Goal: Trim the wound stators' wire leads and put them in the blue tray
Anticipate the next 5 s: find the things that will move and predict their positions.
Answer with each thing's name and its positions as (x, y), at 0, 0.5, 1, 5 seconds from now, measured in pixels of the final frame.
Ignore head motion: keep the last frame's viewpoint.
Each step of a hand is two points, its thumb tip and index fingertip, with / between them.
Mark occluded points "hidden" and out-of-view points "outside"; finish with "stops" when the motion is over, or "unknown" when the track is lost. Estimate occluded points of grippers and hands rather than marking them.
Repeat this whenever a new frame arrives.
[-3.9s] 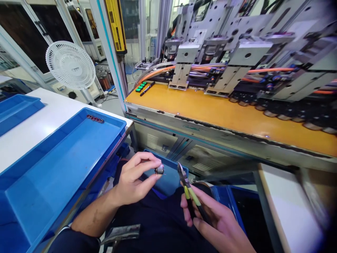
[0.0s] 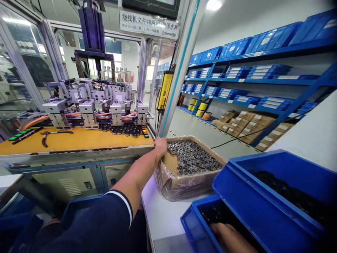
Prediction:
grey metal stator core: hidden (162, 188) (142, 227) (135, 204)
black plastic end cap: hidden hidden (147, 240) (132, 204)

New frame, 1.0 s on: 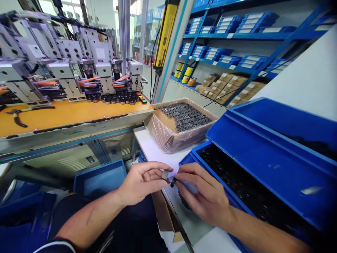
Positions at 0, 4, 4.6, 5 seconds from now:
grey metal stator core: (165, 174) (153, 160) (167, 176) (168, 181)
black plastic end cap: (173, 182) (151, 161) (164, 176) (165, 180)
left hand: (169, 186)/(170, 169) (161, 171)/(157, 157) (176, 190)/(172, 170) (174, 198)/(173, 174)
right hand: (179, 180)/(174, 178) (210, 147)/(208, 146) (178, 180)/(174, 174) (178, 184)/(173, 176)

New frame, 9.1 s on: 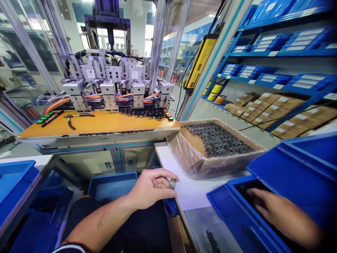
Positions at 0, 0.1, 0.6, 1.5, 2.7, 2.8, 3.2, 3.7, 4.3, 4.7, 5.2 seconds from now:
grey metal stator core: (172, 183) (171, 183) (203, 209) (210, 218) (198, 202) (196, 203) (187, 191) (189, 191) (212, 212) (214, 220) (226, 231)
black plastic end cap: hidden hidden (217, 214) (215, 222) (194, 198) (191, 199) (184, 189) (186, 190) (207, 209) (209, 218) hidden
black plastic end cap: hidden hidden hidden hidden hidden hidden hidden (238, 191) (219, 215) (220, 224) (228, 227)
left hand: (182, 199)/(179, 180) (179, 200)/(176, 179) (215, 232)/(209, 205) (220, 246)/(215, 212) (210, 226)/(194, 200) (212, 223)/(198, 193) (199, 209)/(198, 189) (201, 208)/(196, 188) (224, 233)/(218, 205) (224, 246)/(218, 212) outside/(239, 228)
right hand: (251, 192)/(248, 192) (251, 185)/(247, 182) (222, 223)/(219, 222) (227, 233)/(215, 221) unknown

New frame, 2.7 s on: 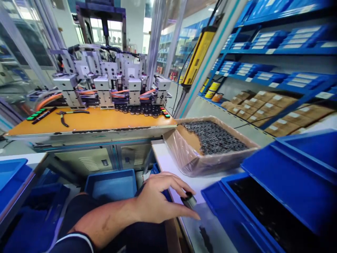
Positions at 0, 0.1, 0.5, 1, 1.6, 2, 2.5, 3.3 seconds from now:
grey metal stator core: (191, 202) (188, 202) (181, 189) (183, 190) (204, 210) (205, 219) (217, 230) (215, 218)
black plastic end cap: (187, 197) (184, 198) (178, 188) (180, 189) (199, 208) (201, 217) hidden hidden
black plastic end cap: hidden hidden hidden (230, 190) (211, 214) (212, 223) (219, 226) (216, 213)
left hand: (202, 225)/(187, 199) (204, 222)/(192, 192) (192, 208)/(191, 188) (194, 207)/(189, 187) (215, 232)/(210, 204) (214, 244)/(210, 211) outside/(230, 227) (214, 230)/(214, 206)

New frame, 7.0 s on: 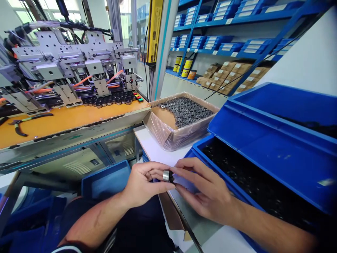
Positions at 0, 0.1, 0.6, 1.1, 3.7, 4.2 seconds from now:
grey metal stator core: (166, 176) (167, 177) (168, 178) (167, 179) (153, 163) (164, 173)
black plastic end cap: (171, 177) (172, 178) (172, 180) (172, 180) (149, 163) (161, 173)
black plastic end cap: hidden hidden hidden hidden (192, 150) (169, 174)
left hand: (177, 192)/(171, 169) (177, 193)/(171, 170) (177, 197)/(172, 171) (177, 202)/(172, 171) (161, 175)/(159, 158) (173, 187)/(169, 166)
right hand: (180, 180)/(170, 171) (179, 181)/(169, 172) (180, 182)/(171, 175) (179, 181)/(169, 175) (189, 163)/(189, 163) (176, 177)/(171, 171)

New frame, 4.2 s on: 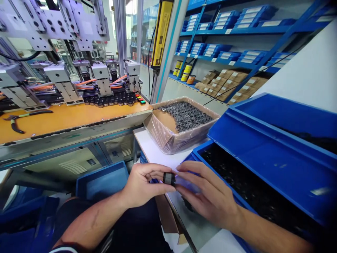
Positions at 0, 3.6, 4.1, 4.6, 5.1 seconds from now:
grey metal stator core: hidden (172, 138) (159, 173) (170, 182) (172, 187)
black plastic end cap: hidden hidden (173, 178) (175, 183) (177, 187)
left hand: (177, 193)/(172, 171) (176, 140)/(175, 132) (166, 188)/(164, 167) (177, 198)/(175, 175) (178, 205)/(175, 178)

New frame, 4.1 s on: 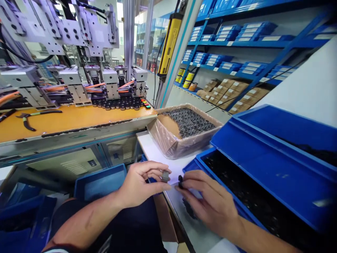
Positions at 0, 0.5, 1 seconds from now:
grey metal stator core: (165, 176) (177, 185) (179, 190)
black plastic end cap: (180, 181) (181, 186) (183, 190)
left hand: (173, 191)/(171, 170) (183, 201)/(181, 178) (185, 208)/(182, 181)
right hand: (183, 183)/(181, 185) (186, 190)/(184, 187) (188, 195)/(184, 186)

